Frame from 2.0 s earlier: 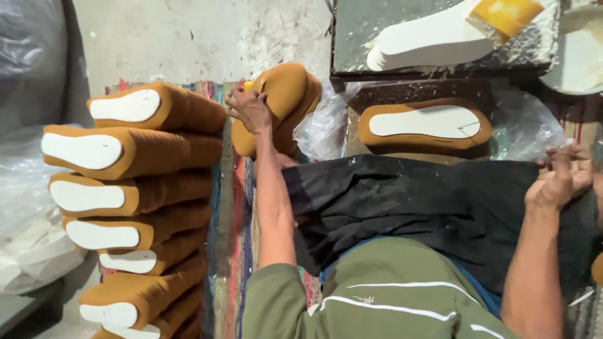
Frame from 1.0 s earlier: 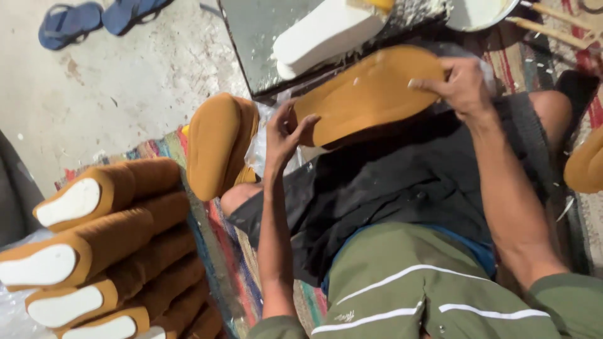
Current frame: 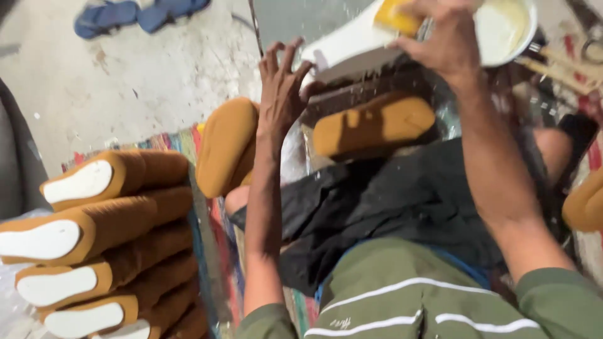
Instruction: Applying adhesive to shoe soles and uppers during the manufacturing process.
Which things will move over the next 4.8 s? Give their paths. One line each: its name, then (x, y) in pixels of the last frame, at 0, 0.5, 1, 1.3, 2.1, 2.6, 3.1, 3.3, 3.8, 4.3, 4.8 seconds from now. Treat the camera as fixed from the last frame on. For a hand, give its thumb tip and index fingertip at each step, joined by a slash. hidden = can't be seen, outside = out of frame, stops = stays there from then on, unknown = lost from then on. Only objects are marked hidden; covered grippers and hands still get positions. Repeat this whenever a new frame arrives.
yellow glue sponge: (399, 16) outside (480, 26) outside outside (381, 14) (356, 55) (455, 8) (378, 9) stops
white foam insole: (353, 38) (353, 38) (353, 38) (353, 38) (353, 38) (353, 38) (353, 38) (353, 38) (292, 95) (362, 122) (364, 114)
left hand: (314, 81)/(306, 58) (299, 82)/(297, 69) (293, 80)/(300, 71) (304, 75)/(315, 61) (312, 82)/(312, 74) outside (311, 76)/(312, 62) (308, 66)/(304, 69) (236, 135)/(228, 125) (302, 152)/(293, 142) (312, 130)/(298, 120)
right hand: (394, 36)/(410, 5) (491, 26)/(507, 9) (482, 40)/(491, 21) (480, 5)/outside (396, 11)/outside (314, 104)/(315, 93) (366, 73)/(354, 58) (446, 37)/(446, 14) (374, 68)/(380, 26) (410, 118)/(423, 106) (407, 106)/(425, 93)

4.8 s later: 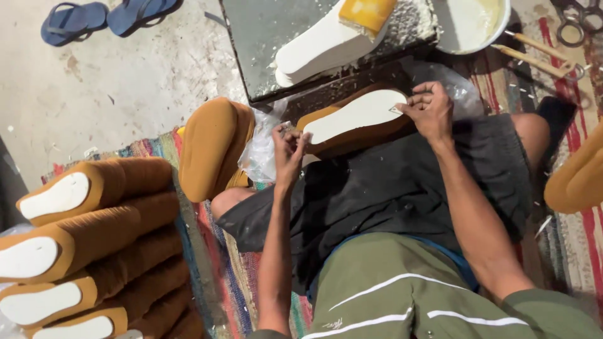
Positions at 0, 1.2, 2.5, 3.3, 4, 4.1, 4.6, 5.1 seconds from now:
tan fabric sole cover: (207, 148) (207, 148) (205, 145) (348, 174) (368, 105) (365, 105) (358, 111) (359, 122)
left hand: (305, 132)/(290, 122) (315, 134)/(318, 110) (191, 142)/(191, 136) (353, 209)/(363, 195) (313, 130)/(304, 113) (306, 132)/(299, 118) (303, 133)/(296, 128) (302, 91)/(296, 74)
right hand: (399, 103)/(416, 89) (389, 123)/(384, 105) (374, 173)/(368, 168) (364, 200)/(352, 165) (406, 97)/(415, 79) (403, 100)/(414, 81) (394, 100)/(409, 85) (377, 34)/(389, 16)

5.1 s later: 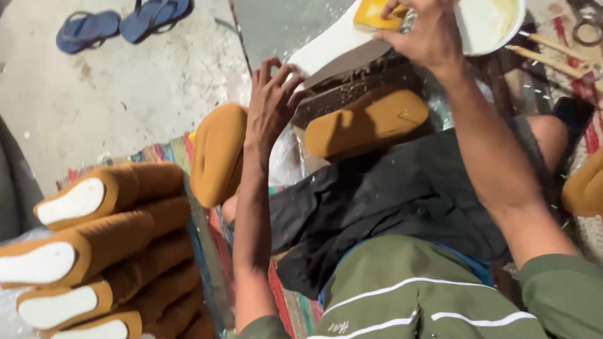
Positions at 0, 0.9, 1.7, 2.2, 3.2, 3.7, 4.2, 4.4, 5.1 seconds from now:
yellow glue sponge: (379, 13) (490, 73) (470, 2) outside (364, 70) outside outside (389, 31) (389, 31)
white foam insole: (335, 41) (335, 41) (335, 41) (335, 41) (335, 41) (335, 41) (300, 60) (288, 104) (366, 124)
left hand: (308, 95)/(302, 78) (307, 96)/(287, 29) (305, 97)/(310, 79) (301, 95)/(313, 83) (318, 52)/(326, 22) (293, 92)/(294, 77) (241, 112)/(234, 99) (236, 160)/(224, 148) (304, 147)/(282, 127)
right hand: (385, 35)/(397, 17) (487, 89)/(504, 67) (452, 35)/(461, 8) (398, 28)/(384, 20) (358, 93)/(350, 81) (420, 18)/outside (379, 13)/outside (372, 61)/(376, 21) (409, 112)/(423, 95)

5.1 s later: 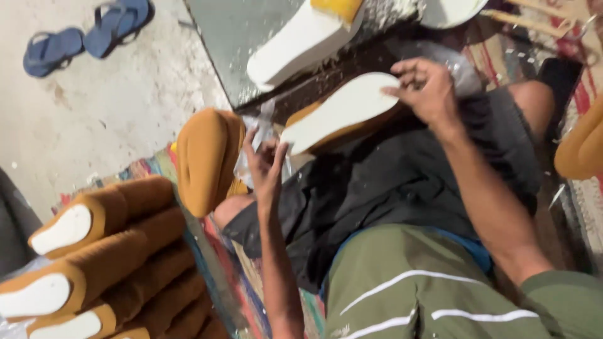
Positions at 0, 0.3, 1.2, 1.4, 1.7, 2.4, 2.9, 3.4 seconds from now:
tan fabric sole cover: (201, 161) (201, 161) (201, 161) (201, 161) (201, 161) (187, 173) (304, 159) (346, 95)
left hand: (283, 143)/(258, 126) (293, 141)/(273, 128) (299, 124)/(281, 111) (300, 130)/(278, 112) (289, 130)/(279, 109) (192, 156)/(176, 157) (284, 164)/(297, 148) (298, 141)/(292, 128)
right hand: (385, 92)/(396, 71) (378, 95)/(393, 79) (360, 118)/(359, 101) (360, 123)/(357, 103) (364, 118)/(365, 101) (489, 73)/(479, 79) (362, 161)/(377, 109) (394, 84)/(397, 80)

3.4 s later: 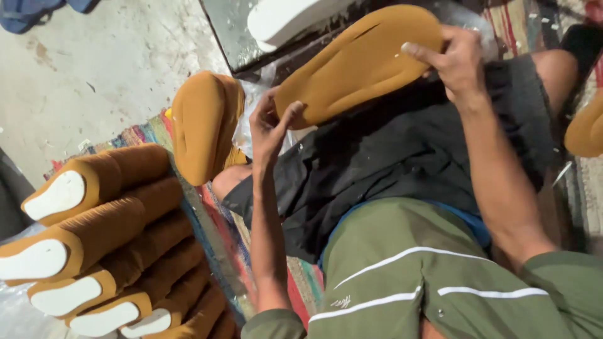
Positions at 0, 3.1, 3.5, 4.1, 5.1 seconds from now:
tan fabric sole cover: (358, 67) (346, 77) stops
left hand: (300, 116)/(295, 101) (255, 133)/(222, 135) (267, 55)/(243, 35) (261, 46)/(271, 36) (264, 44)/(275, 24)

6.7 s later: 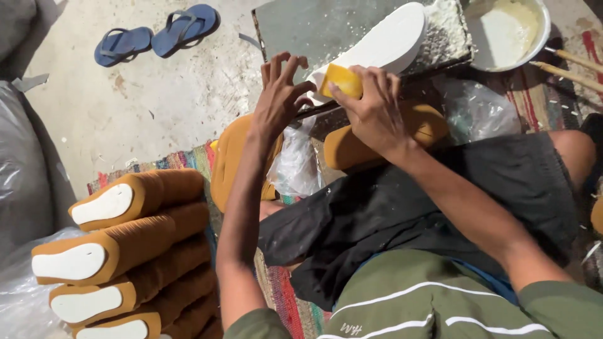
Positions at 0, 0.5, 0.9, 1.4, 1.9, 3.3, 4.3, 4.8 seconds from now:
yellow glue sponge: (342, 82) (411, 12) (404, 34) (404, 34) hidden hidden hidden hidden
white foam insole: (375, 49) (375, 49) (325, 102) (350, 174) (386, 123) (380, 121) stops
tan fabric sole cover: (230, 158) (230, 158) (230, 158) (230, 158) (230, 158) (230, 158) (235, 147) (238, 128)
left hand: (312, 105)/(313, 91) (310, 100)/(308, 98) (272, 149)/(266, 141) (295, 204)/(292, 196) (325, 148)/(307, 132) (336, 140)/(324, 123) (238, 139)/(230, 135) (261, 143)/(262, 132)
right hand: (353, 93)/(341, 85) (417, 29)/(418, 17) (407, 68)/(422, 34) (397, 152)/(396, 128) (432, 115)/(447, 96) (403, 144)/(394, 123) (531, 125)/(512, 126) (445, 149)/(459, 142)

